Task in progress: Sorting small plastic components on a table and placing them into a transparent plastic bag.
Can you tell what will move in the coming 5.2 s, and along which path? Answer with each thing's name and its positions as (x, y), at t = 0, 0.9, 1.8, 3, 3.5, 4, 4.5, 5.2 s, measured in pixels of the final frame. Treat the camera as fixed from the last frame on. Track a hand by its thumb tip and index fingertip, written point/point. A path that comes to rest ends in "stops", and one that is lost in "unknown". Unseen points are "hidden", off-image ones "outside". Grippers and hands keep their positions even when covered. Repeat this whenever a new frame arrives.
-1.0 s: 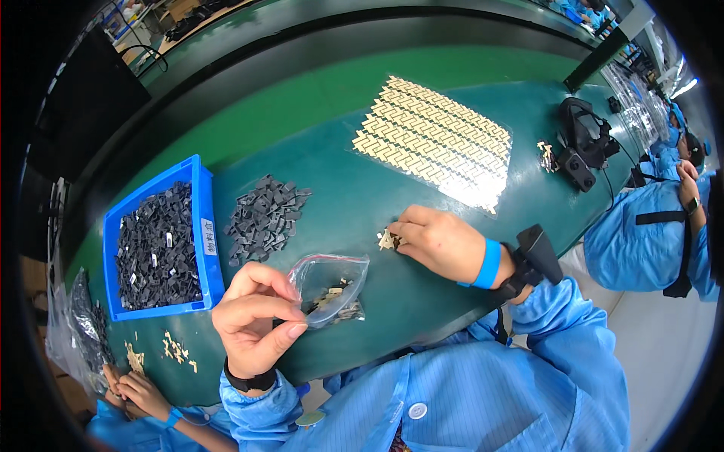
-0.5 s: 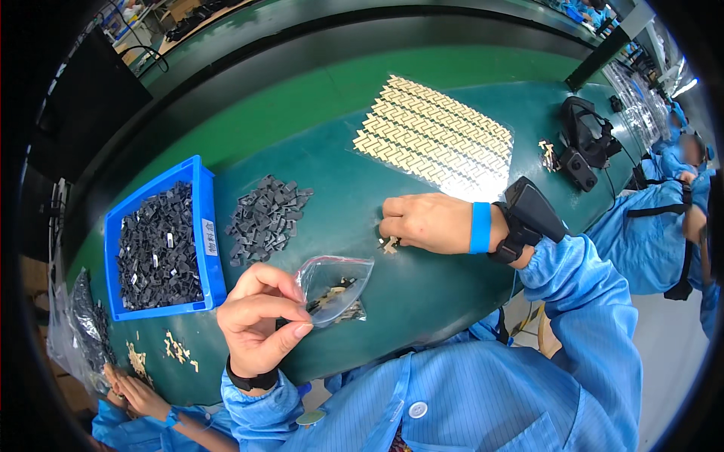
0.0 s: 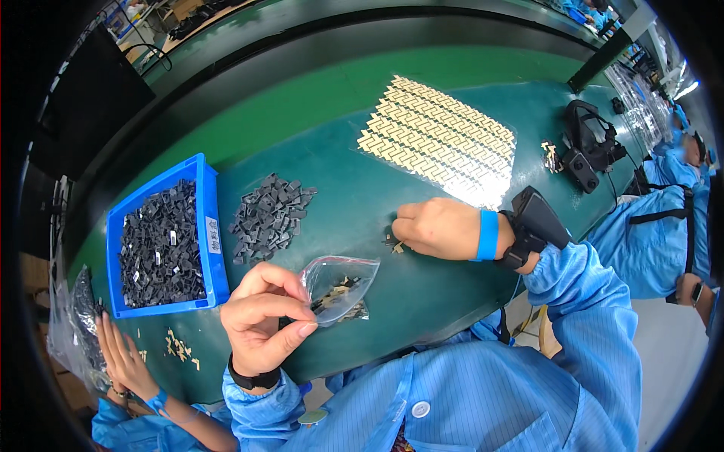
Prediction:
transparent zip bag: (339, 290) (331, 292) (338, 348) (347, 345) (350, 344) (348, 346) (322, 343) (347, 351)
left hand: (318, 327)/(309, 311) (306, 337)/(298, 319) (293, 386)/(291, 367) (313, 378)/(311, 367) (313, 378)/(311, 366) (313, 377)/(310, 367) (314, 374)/(311, 363) (319, 380)/(317, 372)
right hand: (411, 240)/(409, 232) (383, 231)/(375, 218) (410, 242)/(407, 230) (432, 241)/(428, 235) (425, 244)/(429, 239) (421, 248)/(422, 243) (351, 354)/(338, 343) (320, 242)/(318, 231)

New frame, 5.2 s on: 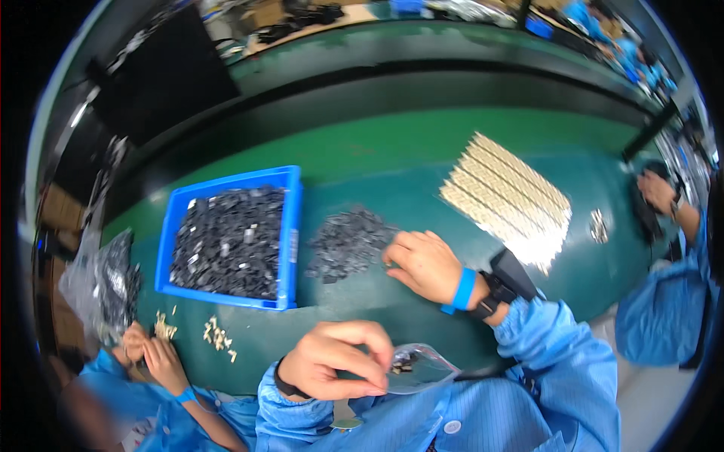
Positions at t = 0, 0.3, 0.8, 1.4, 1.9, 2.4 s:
transparent zip bag: (416, 368) (418, 368) (421, 362) (406, 343) (430, 351) (424, 344)
left hand: (384, 390)/(385, 382) (397, 380)/(399, 377) (400, 376)/(402, 372) (389, 363)/(389, 351) (403, 361)/(401, 350) (393, 378)/(392, 370)
right hand: (394, 272)/(395, 262) (403, 273)/(404, 265) (418, 273)/(421, 267) (437, 353)/(424, 343) (454, 330)/(449, 321) (460, 351)/(451, 339)

